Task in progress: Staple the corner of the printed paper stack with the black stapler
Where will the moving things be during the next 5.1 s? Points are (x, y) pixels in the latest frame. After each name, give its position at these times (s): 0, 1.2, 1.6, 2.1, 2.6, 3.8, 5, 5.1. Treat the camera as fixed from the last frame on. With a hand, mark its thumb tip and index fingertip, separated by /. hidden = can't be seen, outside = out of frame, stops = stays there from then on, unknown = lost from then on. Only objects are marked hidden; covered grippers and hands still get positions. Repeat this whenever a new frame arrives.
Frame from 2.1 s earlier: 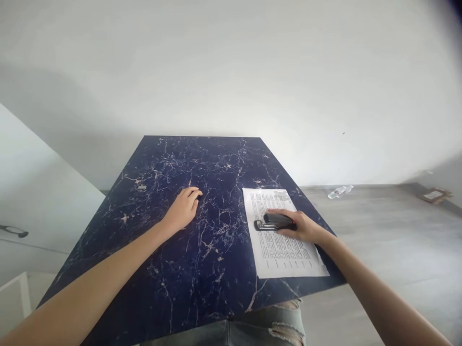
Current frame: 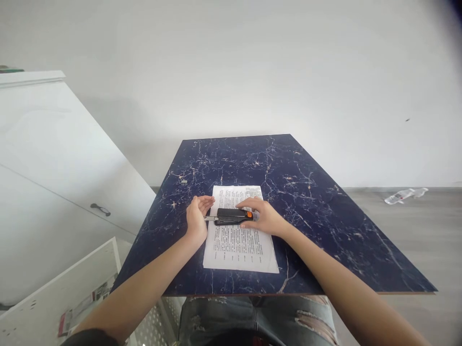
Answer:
black stapler with orange button: (233, 216) (242, 200) (234, 216) (237, 221) (237, 221) (235, 216) (239, 209) (239, 209)
small strip of staples: hidden hidden (198, 206) (249, 189) (281, 179) (294, 176) stops
small strip of staples: hidden hidden hidden hidden (179, 179) (213, 188) (219, 208) (219, 208)
left hand: (198, 195)/(209, 198) (214, 193)/(217, 193) (211, 200)/(215, 189) (231, 221)/(237, 216) (178, 183)/(183, 179) (210, 190)/(216, 188) (220, 214)/(223, 210) (220, 214)/(223, 210)
right hand: (240, 223)/(237, 210) (252, 207)/(241, 204) (239, 223)/(240, 212) (241, 225)/(234, 217) (281, 180)/(280, 181) (240, 222)/(234, 211) (243, 217)/(240, 206) (243, 217)/(240, 206)

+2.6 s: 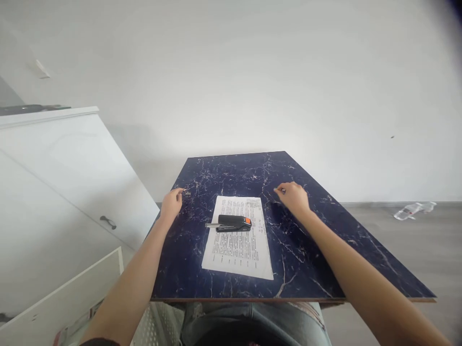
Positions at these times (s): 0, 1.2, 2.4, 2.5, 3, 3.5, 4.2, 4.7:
small strip of staples: (276, 189) (287, 187) stops
small strip of staples: (184, 190) (214, 198) (219, 216) (219, 216) hidden hidden hidden hidden
left hand: (184, 194)/(188, 190) (211, 199)/(217, 198) (220, 221)/(223, 218) (220, 221)/(223, 218) (211, 220)/(221, 216) (224, 215)/(229, 213) (216, 205)/(217, 201) (213, 206)/(215, 203)
right hand: (276, 191)/(276, 192) (238, 229)/(233, 219) (242, 224)/(239, 215) (242, 224)/(239, 215) (243, 224)/(238, 213) (242, 223)/(238, 212) (245, 229)/(239, 217) (247, 230)/(241, 218)

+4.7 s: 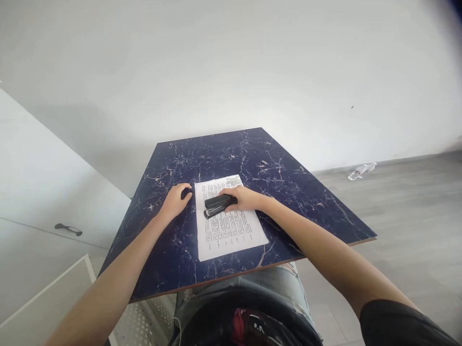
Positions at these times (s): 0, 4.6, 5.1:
black stapler with orange button: (220, 205) (173, 225) (173, 225)
right hand: (227, 212)/(219, 201) (236, 179)/(240, 182) (209, 192)/(212, 191)

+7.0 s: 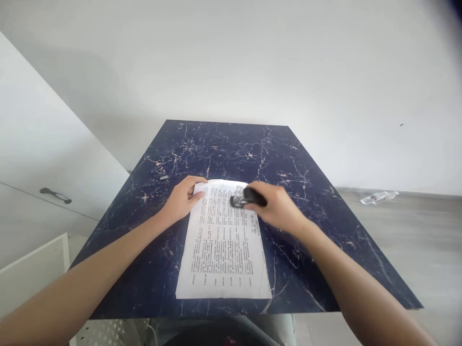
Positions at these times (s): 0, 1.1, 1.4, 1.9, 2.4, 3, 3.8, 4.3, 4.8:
black stapler with orange button: (249, 198) (263, 197) (263, 198) (262, 198) (262, 199) (262, 198) (274, 199) (263, 197) (271, 193)
printed paper stack: (224, 238) (223, 238) (222, 236) (222, 235) (221, 232) (221, 230) (221, 226) (223, 227) (226, 229)
right hand: (248, 204)/(246, 197) (259, 179)/(259, 193) (260, 180)/(259, 194) (258, 181)/(258, 196) (259, 180)/(259, 195) (259, 182)/(262, 197) (251, 187)/(258, 198) (265, 178)/(270, 193) (273, 176)/(278, 191)

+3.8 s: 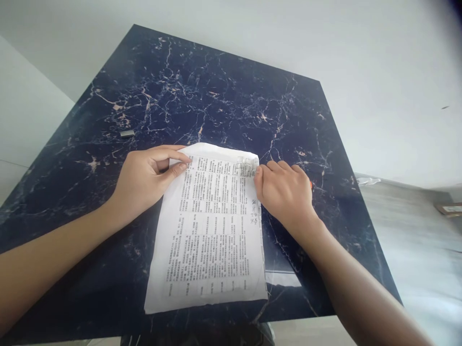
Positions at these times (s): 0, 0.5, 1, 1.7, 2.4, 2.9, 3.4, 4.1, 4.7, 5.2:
black stapler with orange button: (283, 185) (271, 181) (282, 176) (298, 165) (228, 201) (230, 199) (230, 200) (232, 201) (226, 200) (231, 188)
printed paper stack: (211, 226) (215, 228) (218, 233) (227, 223) stops
left hand: (189, 167)/(192, 163) (188, 167)/(191, 163) (189, 168)/(192, 163) (204, 214)/(217, 179) (207, 224)/(216, 171) (145, 144)/(191, 145) (135, 133)/(192, 146) (138, 136)/(190, 146) (177, 155)/(207, 164) (127, 161)/(128, 139)
right hand: (261, 169)/(265, 183) (285, 158)/(285, 181) (294, 156)/(294, 178) (302, 177)/(300, 166) (244, 202)/(242, 173) (256, 204)/(237, 189) (256, 205)/(237, 192) (241, 215)/(235, 195) (243, 217)/(211, 229) (236, 198)/(235, 189)

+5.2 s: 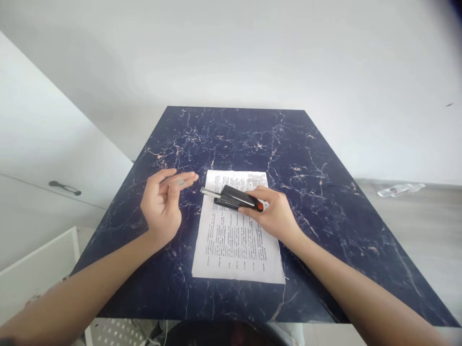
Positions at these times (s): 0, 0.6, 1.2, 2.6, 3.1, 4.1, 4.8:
small strip of staples: (166, 172) (166, 172) (164, 168) (207, 197) (210, 198) hidden hidden
small strip of staples: (172, 181) (218, 225) (313, 162) (308, 166) stops
left hand: (178, 185)/(178, 174) (223, 231)/(214, 225) (169, 173)/(172, 169) (206, 195)/(207, 190) (210, 198)/(211, 195) (210, 201)/(211, 197) (216, 202)/(224, 197)
right hand: (242, 207)/(241, 200) (231, 242)/(219, 245) (314, 163)/(313, 166) (265, 184)/(260, 187) (264, 187)/(258, 189) (263, 187)/(258, 190) (244, 213)/(236, 195)

